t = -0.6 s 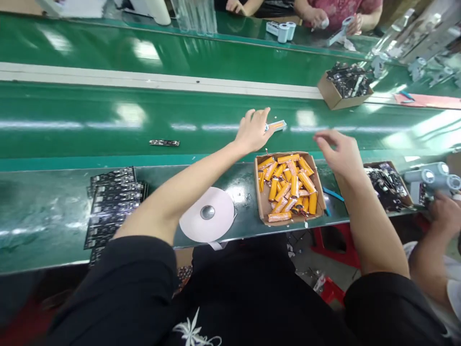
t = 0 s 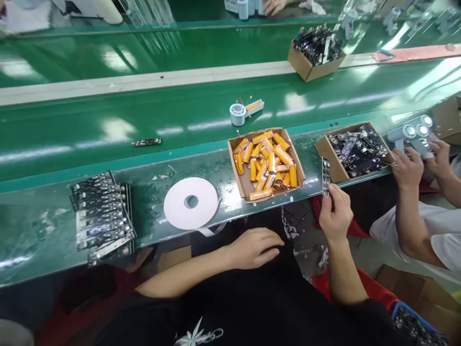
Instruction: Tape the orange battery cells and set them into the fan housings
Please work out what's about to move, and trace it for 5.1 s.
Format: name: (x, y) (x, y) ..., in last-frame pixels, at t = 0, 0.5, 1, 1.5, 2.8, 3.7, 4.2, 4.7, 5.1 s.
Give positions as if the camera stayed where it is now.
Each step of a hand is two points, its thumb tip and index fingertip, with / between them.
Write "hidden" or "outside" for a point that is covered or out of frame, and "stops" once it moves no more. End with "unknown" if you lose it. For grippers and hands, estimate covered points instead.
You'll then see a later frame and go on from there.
blue-handled cutters: (291, 195) (273, 233) (249, 246) (251, 246) (248, 254) (247, 262) (306, 222) (310, 191) (314, 171)
small black circuit board section: (326, 177) (236, 234) (242, 252) (240, 255) (233, 263) (231, 279) (234, 263) (200, 238) (173, 155)
left hand: (280, 255)/(288, 243) (250, 237)/(252, 235) (249, 260)/(245, 272) (248, 262)/(244, 273) (244, 273)/(244, 284) (242, 282)/(242, 302) (234, 283)/(235, 283) (219, 245)/(222, 237) (180, 157)/(175, 154)
right hand: (321, 197)/(320, 185) (270, 235)/(265, 221) (253, 251)/(247, 242) (254, 251)/(250, 241) (255, 257)/(247, 268) (254, 262)/(245, 273) (302, 220)/(302, 218) unknown

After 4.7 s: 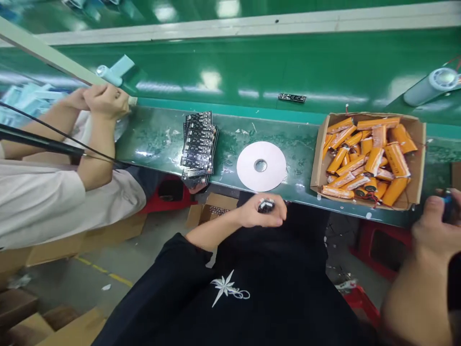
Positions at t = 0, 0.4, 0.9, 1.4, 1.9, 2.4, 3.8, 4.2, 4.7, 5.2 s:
blue-handled cutters: (399, 223) (420, 201) (423, 202) (425, 201) (432, 205) (439, 209) (404, 210) stops
small black circuit board section: (266, 206) (261, 116) (314, 99) (310, 95) outside hidden hidden hidden hidden hidden
black circuit board panel: (198, 142) (198, 142) (198, 142) (198, 142) (198, 142) (198, 142) (274, 212) (286, 235) (291, 241) (274, 254)
left hand: (286, 224)/(282, 216) (267, 120)/(262, 116) (313, 106)/(316, 101) (338, 76)/(326, 84) outside outside (258, 236)/(260, 206) (279, 218)/(282, 225) (289, 229)/(287, 236) (290, 232)/(278, 241)

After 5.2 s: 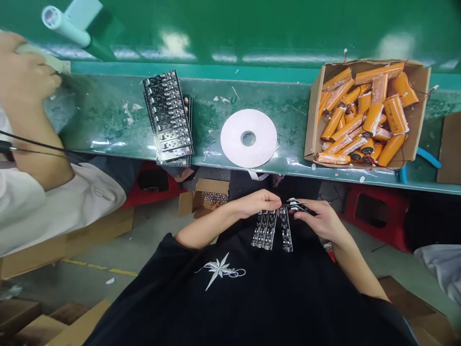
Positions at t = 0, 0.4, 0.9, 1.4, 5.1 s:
black circuit board panel: (272, 229) (274, 229) (274, 227) (275, 208) (309, 202)
left hand: (287, 205)/(275, 216) (291, 207)/(280, 217) (289, 202)/(281, 211) (279, 190)/(279, 198) (286, 224)/(282, 226)
right hand: (292, 215)/(286, 207) (297, 208)/(290, 196) (292, 211)/(289, 206) (287, 205)/(282, 199) (293, 197)/(302, 195)

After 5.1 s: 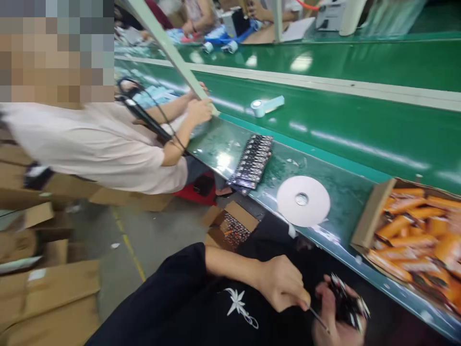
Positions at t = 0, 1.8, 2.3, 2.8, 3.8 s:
white tape roll: (303, 200) (303, 200) (309, 204) hidden (337, 223)
left hand: (306, 310)/(299, 309) (288, 204)/(286, 198) (294, 227)/(312, 208) unknown

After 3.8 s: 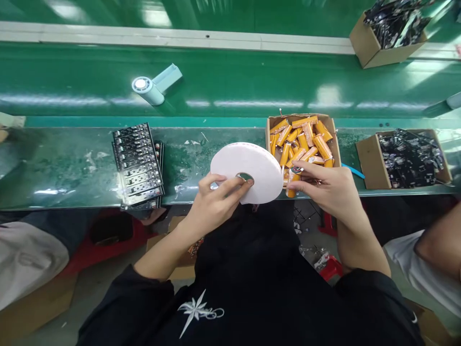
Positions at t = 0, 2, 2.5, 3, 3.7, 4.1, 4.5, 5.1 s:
white tape roll: (246, 174) (220, 168) stops
blue-handled cutters: (352, 171) (352, 171) (352, 171) (352, 171) (352, 171) (352, 171) (352, 171) (376, 180)
black circuit board panel: (138, 163) (138, 163) (138, 163) (138, 163) (138, 163) (138, 163) (138, 163) (126, 150)
orange battery cell: hidden (242, 223) (276, 206) (326, 181) (263, 95) (273, 96) (286, 96) (286, 96)
light blue fan housing: (156, 86) (156, 86) (156, 86) (245, 95) (257, 96) (266, 85) (273, 91) (273, 91)
left hand: (236, 190)/(251, 183) (260, 207)/(255, 208) (241, 123)/(238, 111) (235, 100)/(238, 103) (260, 85)/(260, 93) (266, 77)/(264, 83) (218, 187)/(223, 172) (132, 176)/(112, 155)

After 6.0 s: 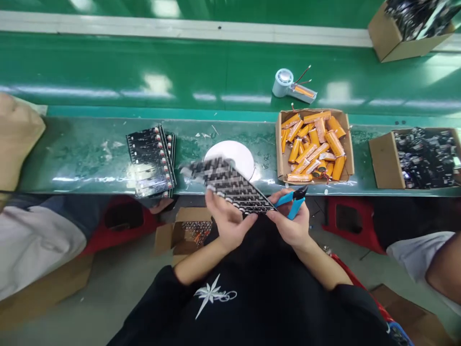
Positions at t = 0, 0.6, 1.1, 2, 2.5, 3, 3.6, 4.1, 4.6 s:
blue-handled cutters: (292, 201) (272, 215) (275, 214) (272, 222) (277, 213) (272, 215) (271, 215) (275, 216) (285, 210)
black circuit board panel: (229, 185) (205, 175) (209, 176) (228, 179) (228, 180) (231, 182) (234, 183) (246, 192) (259, 199)
left hand: (255, 215)/(207, 190) (236, 208)/(183, 181) (239, 209)/(181, 185) (239, 205)/(215, 172) (239, 209)/(208, 175) (245, 211)/(206, 180) (245, 211)/(214, 178) (248, 216)/(227, 178) (255, 221)/(242, 183)
right hand: (266, 213)/(274, 196) (269, 220)/(266, 200) (269, 218)/(265, 202) (273, 229)/(262, 222) (275, 222)/(266, 205) (268, 219)/(262, 205) (270, 216)/(261, 210) (275, 215)/(264, 219) (286, 211)/(272, 213)

